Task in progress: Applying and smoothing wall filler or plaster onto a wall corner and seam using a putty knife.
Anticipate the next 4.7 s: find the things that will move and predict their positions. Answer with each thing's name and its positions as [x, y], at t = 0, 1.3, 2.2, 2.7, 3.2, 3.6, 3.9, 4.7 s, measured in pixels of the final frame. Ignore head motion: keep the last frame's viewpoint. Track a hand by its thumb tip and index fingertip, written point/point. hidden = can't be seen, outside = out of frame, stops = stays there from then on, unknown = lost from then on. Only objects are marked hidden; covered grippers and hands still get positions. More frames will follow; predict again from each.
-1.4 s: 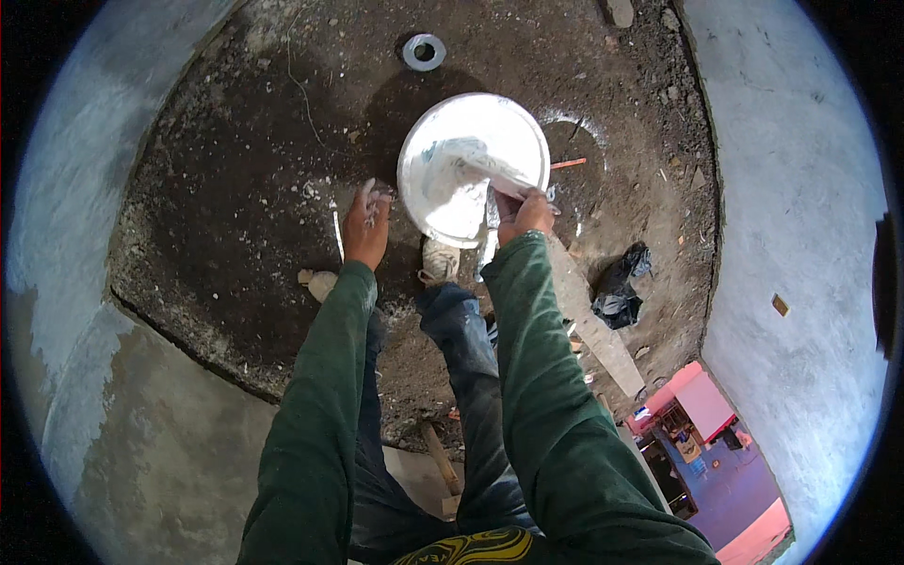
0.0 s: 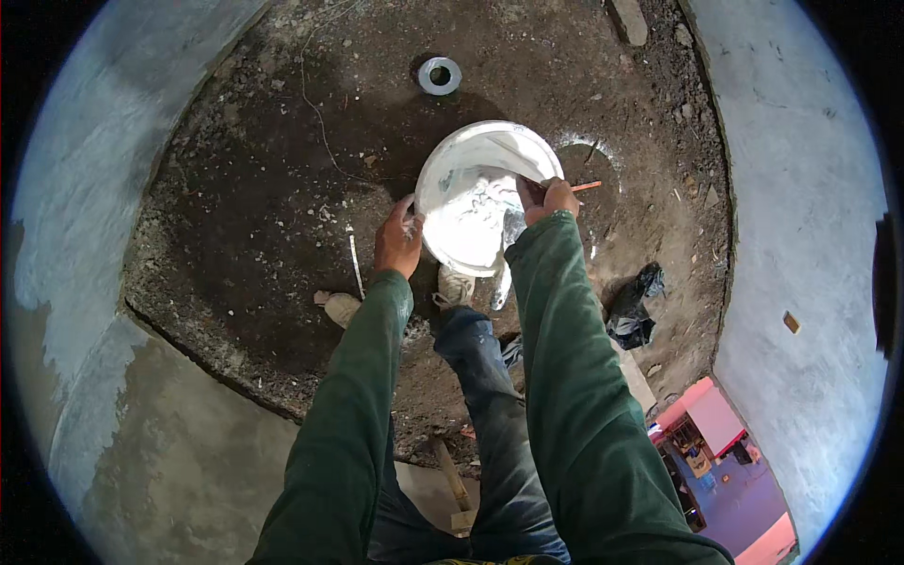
wide red putty knife: [521, 177] [415, 526] hidden hidden hidden hidden hidden hidden
left hand: [419, 218]/[412, 194] [394, 500]/[345, 414] unknown
right hand: [554, 183]/[543, 177] [478, 562]/[424, 481] unknown

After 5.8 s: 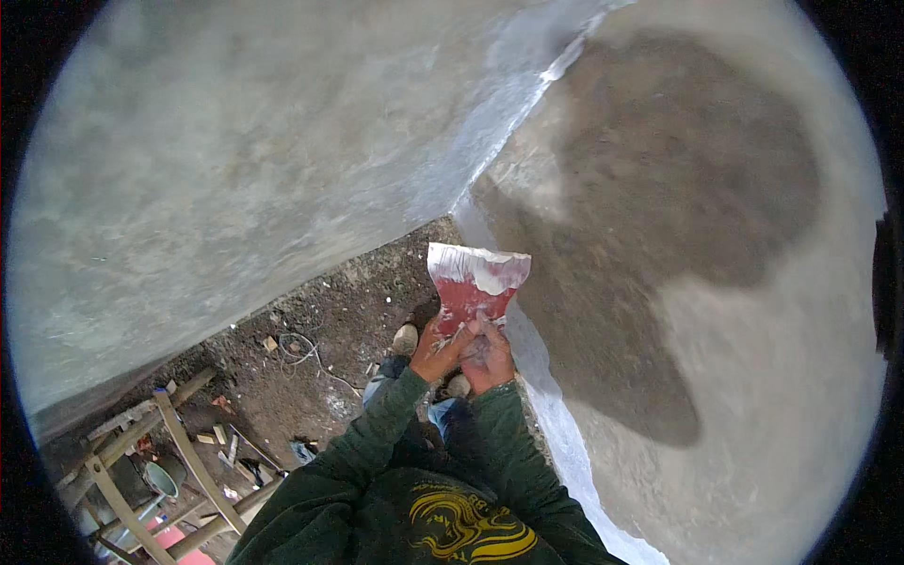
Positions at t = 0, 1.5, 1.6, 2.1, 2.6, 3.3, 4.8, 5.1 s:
wide red putty knife: [475, 287] [464, 193] [471, 192] [489, 237] [476, 188] [480, 199] [498, 173] [529, 190]
left hand: [474, 328]/[476, 308] [460, 211]/[462, 190] [463, 212]/[466, 189] [482, 252]/[487, 232] [470, 211]/[474, 183] [472, 237]/[479, 203] [493, 206]/[495, 171] [521, 242]/[524, 201]
right hand: [484, 317]/[479, 306] [532, 450]/[521, 451] [532, 450]/[522, 453] [530, 450]/[527, 448] [528, 448]/[522, 448] [531, 442]/[528, 439] [513, 452]/[517, 447] [523, 451]/[523, 446]

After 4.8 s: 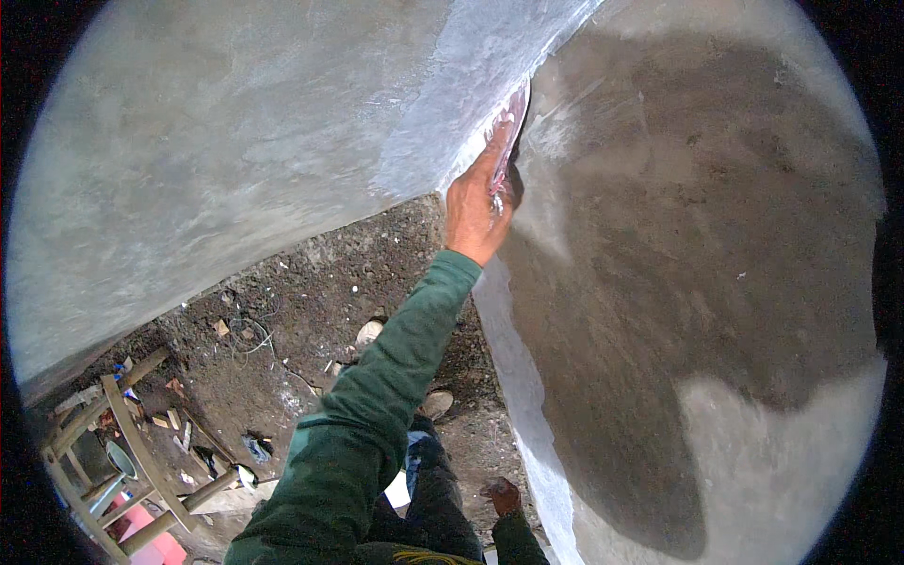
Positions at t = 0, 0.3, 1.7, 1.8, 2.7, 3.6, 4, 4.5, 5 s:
wide red putty knife: [510, 133] [560, 163] [446, 216] [444, 212] [476, 194] [528, 172] [452, 251] [445, 193] [471, 217]
left hand: [496, 183]/[505, 127] [536, 244]/[551, 179] [445, 222]/[447, 217] [441, 213]/[442, 209] [476, 203]/[478, 194] [511, 213]/[531, 169] [450, 274]/[454, 247] [445, 206]/[444, 191] [467, 238]/[474, 215]
right hand: [487, 486]/[492, 478] [499, 484]/[499, 476] [494, 495]/[494, 487] [505, 491]/[500, 485] [514, 485]/[515, 475] [515, 480]/[515, 474] [522, 486]/[517, 477] [495, 494]/[494, 488] [497, 490]/[495, 485]

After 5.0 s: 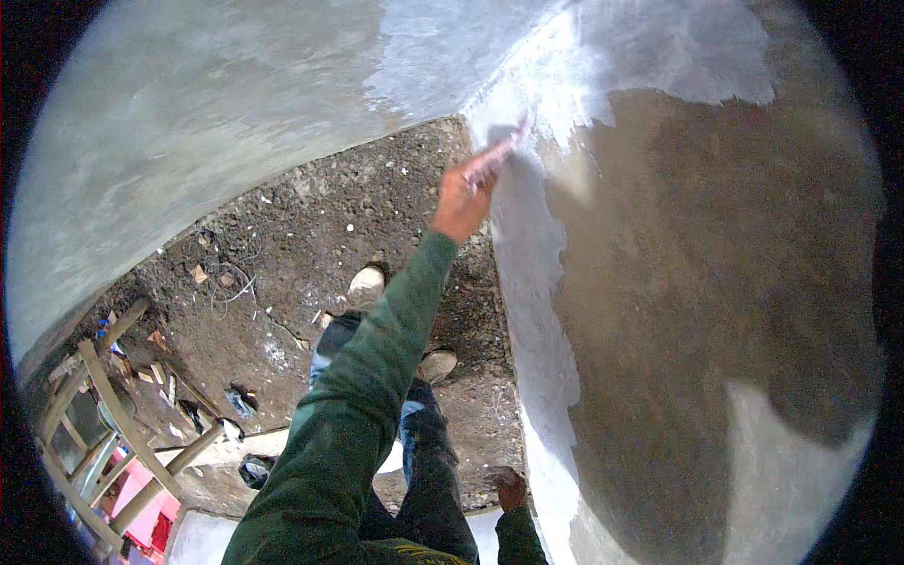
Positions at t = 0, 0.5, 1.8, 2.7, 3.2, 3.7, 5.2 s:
wide red putty knife: [503, 150] [462, 139] [486, 116] [530, 76] [588, 52] [491, 81] [541, 126]
left hand: [495, 178]/[508, 147] [462, 158]/[465, 146] [483, 138]/[483, 120] [508, 123]/[524, 67] [555, 112]/[586, 46] [462, 147]/[484, 90] [552, 165]/[554, 133]
right hand: [493, 477]/[490, 470] [502, 466]/[498, 458] [498, 469]/[495, 461] [520, 470]/[519, 461] [521, 465]/[520, 457] [508, 463]/[505, 457] [529, 467]/[528, 459]

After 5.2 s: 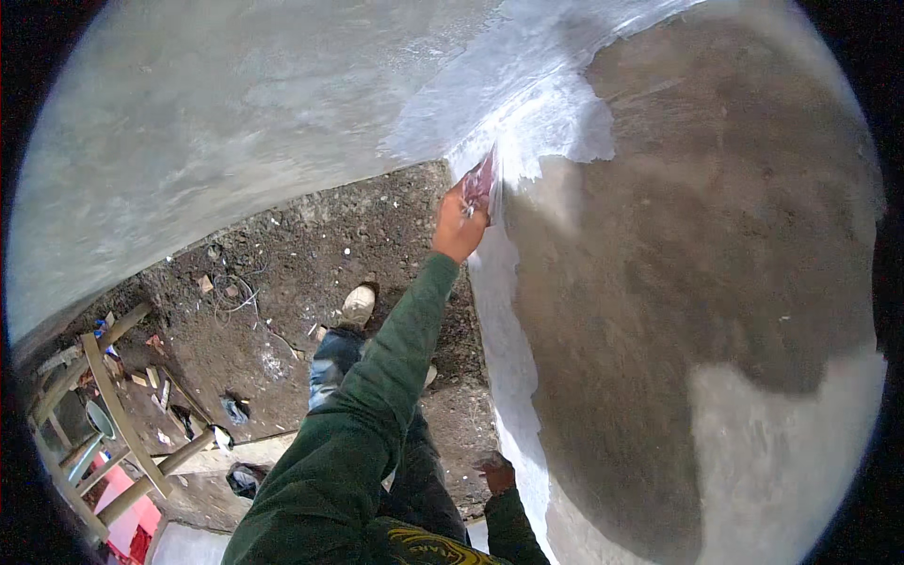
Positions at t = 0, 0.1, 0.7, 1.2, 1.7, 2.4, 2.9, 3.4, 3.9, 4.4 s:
wide red putty knife: [483, 178] [446, 173] [454, 192] [523, 175] [492, 146] [445, 192] [509, 179] [486, 156] [531, 90] [531, 75]
left hand: [489, 206]/[492, 183] [460, 195]/[462, 174] [457, 227]/[464, 190] [496, 206]/[509, 166] [481, 180]/[491, 135] [437, 213]/[439, 201] [499, 204]/[510, 193] [471, 196]/[492, 149] [489, 129]/[517, 82] [529, 118]/[548, 73]
right hand: [492, 462]/[491, 455] [466, 462]/[463, 456] [478, 451]/[476, 445] [486, 463]/[485, 453] [474, 456]/[471, 449] [468, 462]/[466, 457] [483, 456]/[484, 449] [488, 456]/[484, 450] [480, 460]/[477, 454] [486, 461]/[489, 453]

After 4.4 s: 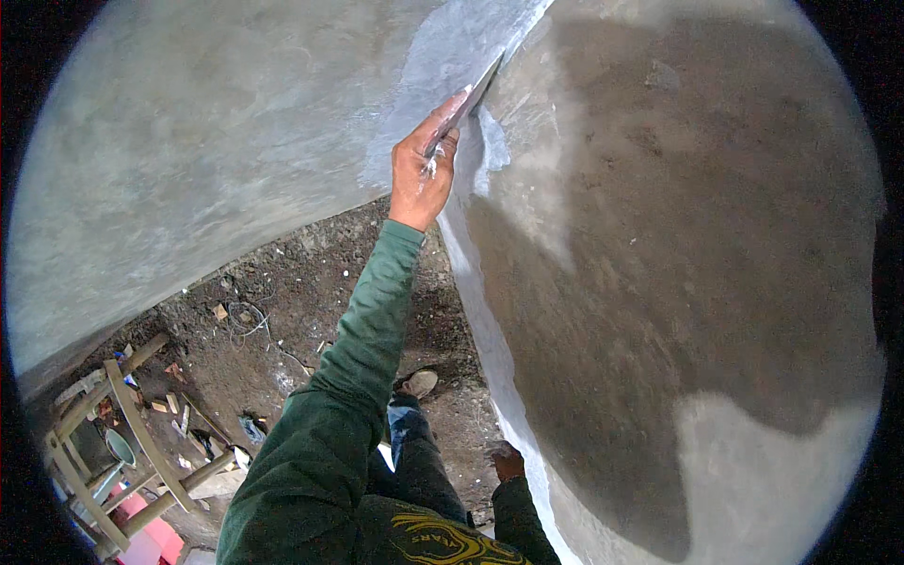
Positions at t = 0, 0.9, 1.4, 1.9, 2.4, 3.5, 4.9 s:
wide red putty knife: [466, 103] [538, 218] [481, 128] [510, 230] [472, 90] [493, 144] [498, 130]
left hand: [471, 136]/[478, 99] [499, 269]/[527, 216] [457, 169]/[470, 128] [486, 257]/[502, 227] [499, 136]/[506, 78] [457, 176]/[460, 149] [479, 172]/[503, 128]
right hand: [504, 452]/[508, 445] [490, 442]/[487, 438] [496, 461]/[503, 451] [506, 457]/[508, 449] [513, 461]/[519, 450] [502, 466]/[512, 457] [497, 456]/[505, 445]

